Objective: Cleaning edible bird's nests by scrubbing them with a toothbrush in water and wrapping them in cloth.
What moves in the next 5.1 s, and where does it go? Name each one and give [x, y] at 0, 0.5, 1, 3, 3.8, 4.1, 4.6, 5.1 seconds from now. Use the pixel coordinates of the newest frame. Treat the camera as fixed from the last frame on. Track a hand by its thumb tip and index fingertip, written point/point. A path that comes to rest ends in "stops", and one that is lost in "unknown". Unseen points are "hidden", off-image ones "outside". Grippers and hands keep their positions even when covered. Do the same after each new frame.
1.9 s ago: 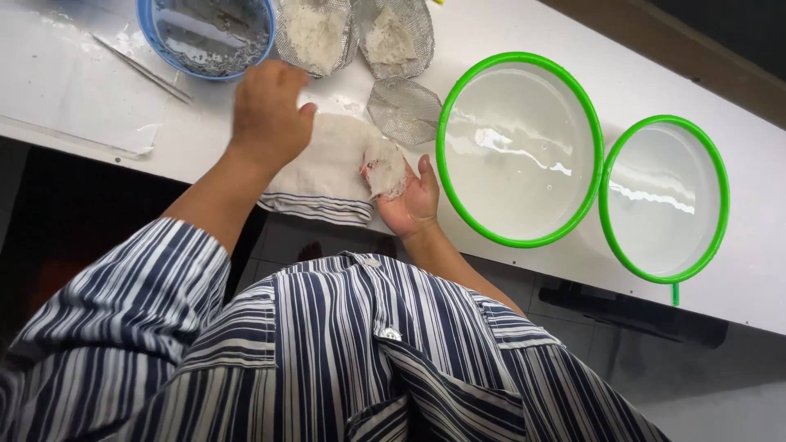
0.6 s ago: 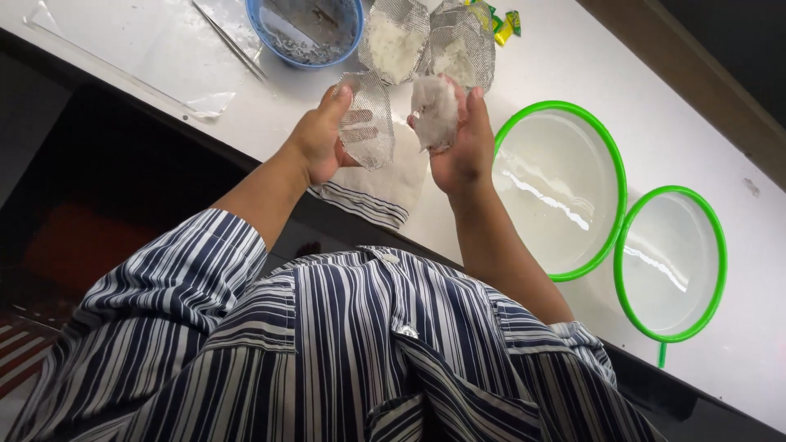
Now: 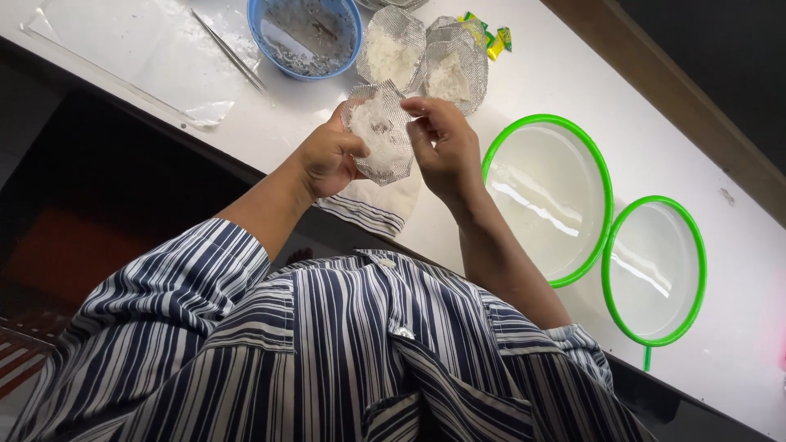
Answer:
white bird's nest piece: [379, 135] [373, 132] [348, 122] hidden hidden hidden hidden hidden
wire mesh strainer: [381, 130] [376, 130] [351, 120] hidden hidden hidden hidden hidden
wire mesh strainer: [454, 65] [454, 65] [454, 65] [454, 65] [451, 82] [483, 71] [518, 209] [524, 191]
white bird's nest piece: [448, 76] [448, 76] [448, 76] [448, 76] [446, 88] [478, 68] [509, 207] [518, 193]
green toothbrush: [647, 357] [647, 357] [647, 357] [647, 357] [647, 357] [647, 357] [647, 357] [635, 340]
left hand: [368, 150]/[370, 103] [366, 154]/[366, 103] [357, 160]/[339, 101] [383, 133]/[394, 126] [368, 163]/[380, 149] [387, 150]/[395, 131] [501, 209]/[518, 181] [530, 182]/[517, 171]
right hand: [414, 124]/[406, 103] [380, 167]/[381, 153] [379, 132]/[376, 107] unknown

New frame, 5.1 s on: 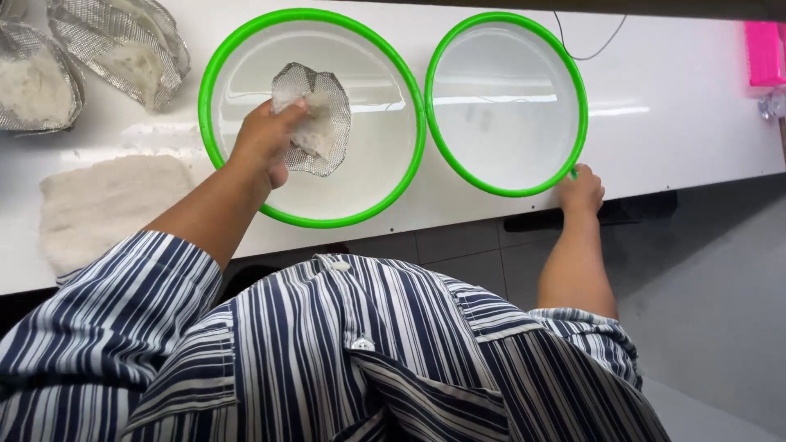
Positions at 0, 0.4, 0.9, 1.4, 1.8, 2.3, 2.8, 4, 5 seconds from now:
wire mesh strainer: [312, 119] [326, 115] [323, 110] [324, 112] [322, 112] [319, 110] [318, 113] [320, 106] [320, 105]
white bird's nest piece: [312, 123] [324, 117] [321, 111] [321, 113] [318, 112] [315, 111] [315, 114] [315, 106] [317, 104]
green toothbrush: [574, 173] [621, 151] [394, 123] [376, 117] [373, 132] [370, 109] [368, 122] stops
left hand: [307, 106]/[298, 99] [319, 143]/[315, 107] [328, 136]/[315, 100] [328, 139]/[316, 97] [322, 141]/[312, 97] [322, 137]/[311, 100] [327, 141]/[308, 103] [317, 132]/[297, 84] [319, 135]/[306, 89]
right hand: [569, 173]/[575, 170] [631, 184]/[628, 176] [441, 147]/[424, 128] [423, 138]/[403, 123] [423, 142]/[400, 127] [420, 130]/[396, 118] [422, 126]/[401, 117] [417, 149]/[396, 135] [417, 146]/[397, 129]

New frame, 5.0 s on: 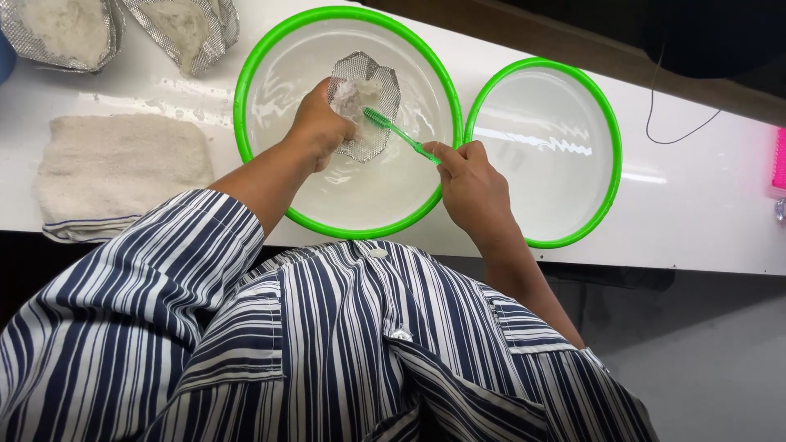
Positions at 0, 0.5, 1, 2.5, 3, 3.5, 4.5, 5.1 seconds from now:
wire mesh strainer: [364, 106] [374, 112] [376, 119] [369, 120] [365, 113] [363, 114] [357, 90] [355, 92]
white bird's nest piece: [361, 104] [373, 115] [376, 122] [368, 127] [364, 122] [363, 120] [355, 93] [354, 94]
green toothbrush: [405, 138] [402, 130] [388, 143] [396, 120] [394, 120] [411, 97] [405, 120] [392, 120]
left hand: [351, 133]/[348, 84] [352, 132]/[362, 88] [360, 137]/[367, 95] [350, 120]/[337, 93] [354, 119]/[347, 91] [353, 122]/[332, 88] [339, 121]/[334, 66] [343, 124]/[335, 73]
right hand: [447, 167]/[431, 146] [439, 164]/[423, 144] [433, 164]/[417, 147] [437, 149]/[421, 132] [435, 151]/[422, 136] [452, 141]/[440, 118] [451, 156]/[431, 135] [433, 153]/[415, 138]

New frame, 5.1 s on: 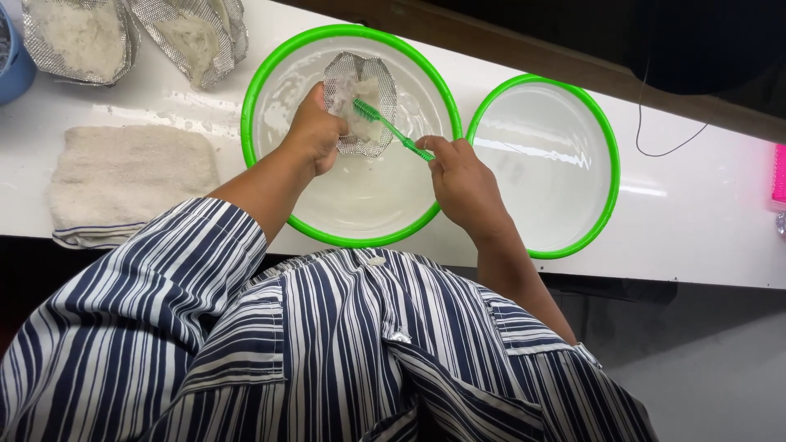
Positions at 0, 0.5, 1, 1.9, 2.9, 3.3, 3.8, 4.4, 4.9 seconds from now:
green toothbrush: [395, 131] [386, 128] [390, 120] [392, 144] [391, 133] [410, 108] [412, 101] [401, 114] [401, 115]
right hand: [435, 163]/[417, 148] [430, 157]/[413, 141] [430, 153]/[417, 137] [437, 166]/[419, 150] [433, 152]/[423, 137] [449, 144]/[438, 130] [451, 136]/[439, 122] [440, 138]/[428, 127] [443, 136]/[431, 124]

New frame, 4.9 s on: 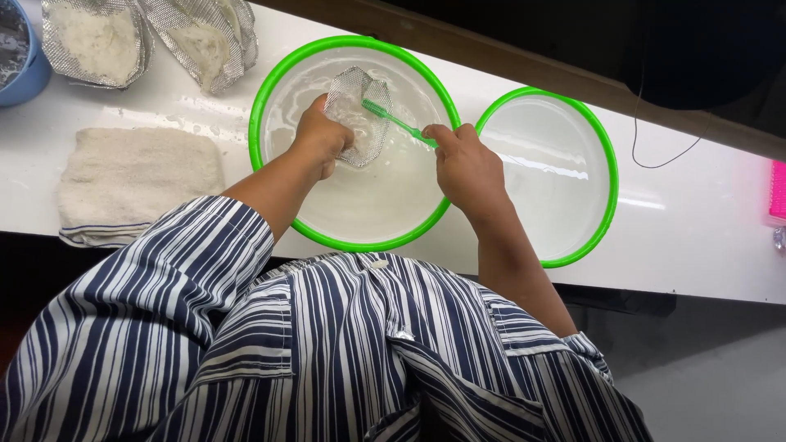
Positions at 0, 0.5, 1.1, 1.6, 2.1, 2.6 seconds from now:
wire mesh strainer: [357, 117] [359, 118] [364, 101] [354, 100] [349, 97] [347, 99]
white bird's nest piece: [356, 120] [358, 120] [363, 104] [353, 104] stops
green toothbrush: [404, 125] [403, 105] [385, 132] [399, 132] [391, 139] [404, 118]
left hand: [352, 146]/[335, 99] [349, 148]/[333, 102] [349, 128]/[339, 85] [343, 128]/[332, 85] [350, 134]/[330, 85] [344, 130]/[319, 79]
right hand: [445, 146]/[433, 134] [440, 142]/[428, 126] [425, 162]/[413, 147] [437, 166]/[427, 149] [431, 167]/[419, 153] [444, 160]/[429, 140]

